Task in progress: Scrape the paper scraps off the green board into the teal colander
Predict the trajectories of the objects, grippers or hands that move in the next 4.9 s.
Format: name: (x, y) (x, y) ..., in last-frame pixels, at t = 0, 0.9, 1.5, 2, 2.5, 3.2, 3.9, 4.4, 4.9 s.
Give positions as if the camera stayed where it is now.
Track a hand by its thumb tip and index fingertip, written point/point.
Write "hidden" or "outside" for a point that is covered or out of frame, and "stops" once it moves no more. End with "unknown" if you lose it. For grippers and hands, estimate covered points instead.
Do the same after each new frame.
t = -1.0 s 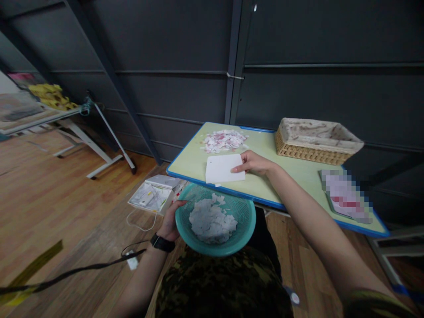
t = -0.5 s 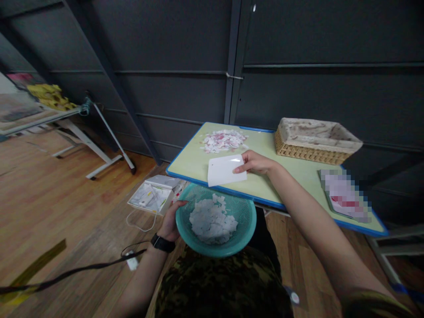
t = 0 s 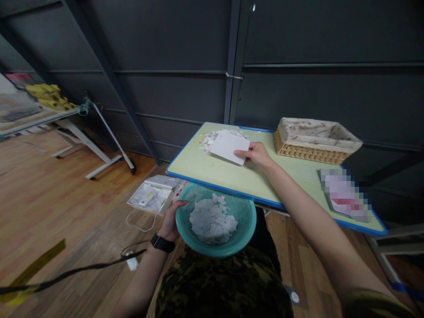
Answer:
white plastic scraper: (230, 148) (240, 148) (237, 146) (228, 155) (205, 173) (261, 141) (259, 143) (254, 149) (255, 152)
teal colander: (216, 221) (216, 221) (216, 221) (216, 221) (218, 222) (228, 232) (231, 237) stops
left hand: (189, 203)/(192, 203) (189, 203)/(192, 202) (189, 203)/(192, 202) (188, 203)/(191, 203) (190, 205)/(195, 203) (202, 213)/(207, 209) (206, 223)/(208, 222) (209, 223)/(214, 218) (208, 223)/(215, 218)
right hand: (234, 153)/(237, 153) (245, 153)/(248, 153) (242, 151)/(246, 152) (234, 159)/(240, 161) (220, 183)/(209, 178) (269, 146)/(272, 147) (264, 149)/(267, 149) (260, 153)/(265, 153) (257, 154)/(261, 155)

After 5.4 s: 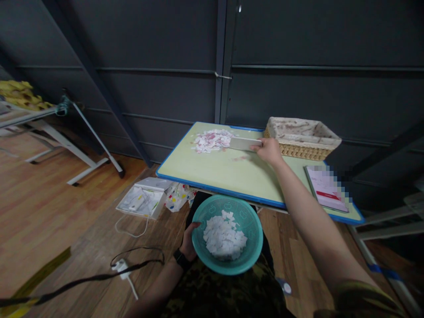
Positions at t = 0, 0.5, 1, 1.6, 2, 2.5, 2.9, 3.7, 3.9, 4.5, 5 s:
white plastic scraper: (246, 144) (238, 146) (234, 149) (237, 148) (232, 147) (243, 150) (208, 169) (251, 140) (246, 142) (238, 158) (236, 163)
teal colander: (227, 235) (228, 235) (228, 236) (229, 235) (228, 235) (228, 235) (227, 234) (228, 235) (228, 235) (227, 234) (214, 219)
left hand: (203, 223)/(209, 219) (203, 224)/(208, 220) (203, 224)/(209, 219) (202, 224)/(210, 219) (203, 224)/(211, 219) (202, 224)/(210, 219) (202, 225)/(208, 220) (204, 225)/(211, 219) (205, 225)/(211, 219) (204, 225)/(209, 219) (188, 209)/(190, 204)
right hand: (251, 148)/(252, 148) (244, 149)/(243, 148) (237, 151)/(239, 151) (238, 150)/(243, 151) (235, 151)/(239, 150) (248, 152)/(251, 151) (223, 179)/(213, 174) (258, 147)/(261, 149) (254, 147)/(256, 147) (247, 161)/(250, 165) (245, 170)/(243, 170)

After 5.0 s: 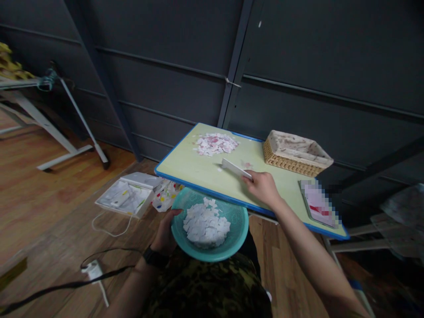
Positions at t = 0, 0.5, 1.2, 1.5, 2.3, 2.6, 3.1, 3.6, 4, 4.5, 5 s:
white plastic scraper: (237, 170) (237, 173) (229, 187) (215, 185) (256, 159) (249, 146) (232, 146) (228, 151) (227, 151) (224, 154) (230, 157)
teal colander: (210, 224) (206, 223) (205, 223) (205, 223) (207, 231) (211, 239) (217, 239) (201, 228) (194, 226) (197, 228) (197, 225)
left hand: (183, 212)/(186, 207) (181, 210)/(180, 211) (179, 208)/(180, 208) (179, 208)/(181, 207) (182, 214)/(183, 207) (189, 221)/(191, 219) (192, 224)/(194, 223) (180, 218)/(180, 217) (171, 216)/(172, 214) (172, 214)/(174, 216) (172, 210)/(174, 211)
right hand: (245, 178)/(242, 178) (246, 181)/(246, 186) (235, 191)/(232, 195) (229, 193)/(218, 187) (259, 168)/(260, 171) (256, 149)/(257, 149) (239, 150)/(239, 155) (236, 154)/(237, 156) (233, 154)/(235, 158) (232, 156)/(237, 162) (236, 159)/(238, 160)

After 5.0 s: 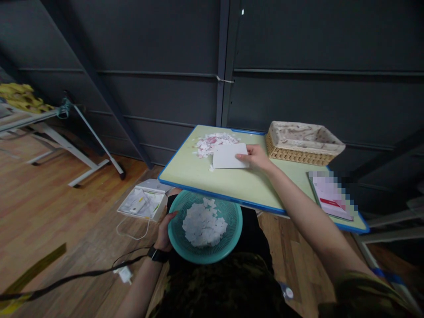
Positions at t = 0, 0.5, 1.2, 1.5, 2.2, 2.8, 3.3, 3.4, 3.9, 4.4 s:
white plastic scraper: (230, 155) (232, 154) (229, 157) (225, 162) (216, 176) (233, 146) (229, 147) (230, 148) (231, 153) (220, 163)
right hand: (236, 157)/(239, 157) (237, 157)/(238, 154) (235, 162)/(236, 157) (231, 167)/(231, 162) (224, 181)/(224, 176) (238, 147)/(238, 149) (235, 149)/(236, 152) (235, 149)/(236, 152) (234, 152)/(235, 153) (225, 166)/(228, 165)

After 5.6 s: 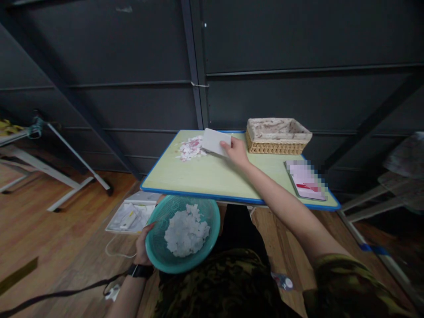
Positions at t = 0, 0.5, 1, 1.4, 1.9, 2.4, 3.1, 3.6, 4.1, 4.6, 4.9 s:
white plastic scraper: (216, 143) (222, 142) (222, 145) (213, 148) (218, 147) (218, 149) (220, 148) (224, 144) stops

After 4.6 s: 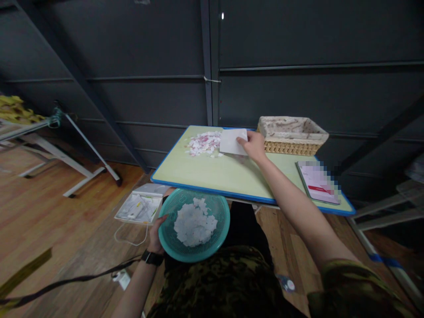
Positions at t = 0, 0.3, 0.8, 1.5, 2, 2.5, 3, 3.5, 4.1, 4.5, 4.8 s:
white plastic scraper: (234, 141) (234, 144) (230, 148) (224, 158) (224, 155) (221, 163) (223, 161) (229, 148) (227, 159) (219, 169) (221, 147)
teal colander: (194, 224) (194, 224) (194, 225) (195, 225) (195, 223) (201, 224) (204, 227) stops
left hand: (169, 216)/(170, 216) (169, 216)/(171, 215) (168, 216)/(171, 217) (169, 217)/(171, 217) (170, 216)/(171, 217) (173, 213)/(177, 211) stops
right hand: (238, 139)/(237, 140) (238, 140)/(237, 141) (234, 145)/(233, 145) (228, 153)/(227, 152) (227, 154)/(227, 152) (226, 159)/(223, 157) (226, 159)/(223, 157) (232, 146)/(234, 146) (230, 156)/(230, 155) (225, 166)/(222, 165) (227, 147)/(227, 148)

